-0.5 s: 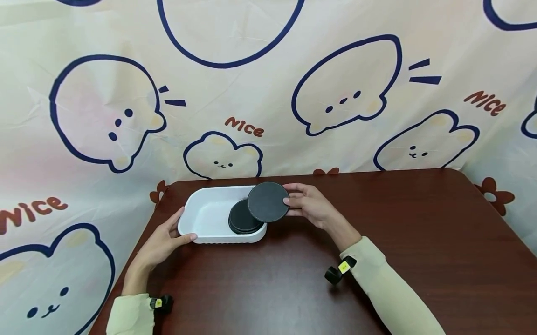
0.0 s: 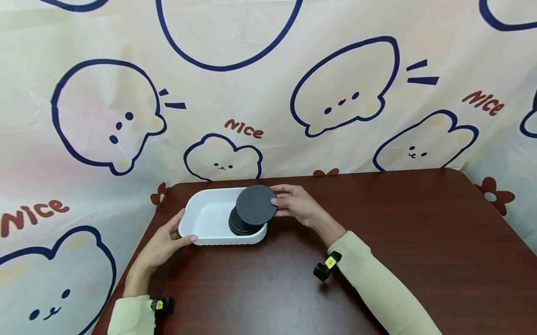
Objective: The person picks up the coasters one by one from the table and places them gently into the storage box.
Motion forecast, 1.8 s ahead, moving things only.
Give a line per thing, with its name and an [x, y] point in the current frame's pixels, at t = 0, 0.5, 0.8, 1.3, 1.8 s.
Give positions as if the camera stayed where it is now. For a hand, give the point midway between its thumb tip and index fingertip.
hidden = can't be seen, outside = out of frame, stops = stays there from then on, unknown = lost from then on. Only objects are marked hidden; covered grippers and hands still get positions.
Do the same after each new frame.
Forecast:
round black coaster: [257, 205] [244, 204] [241, 204] [241, 210] [238, 217]
right hand: [264, 195] [252, 193] [248, 194] [244, 199] [250, 191]

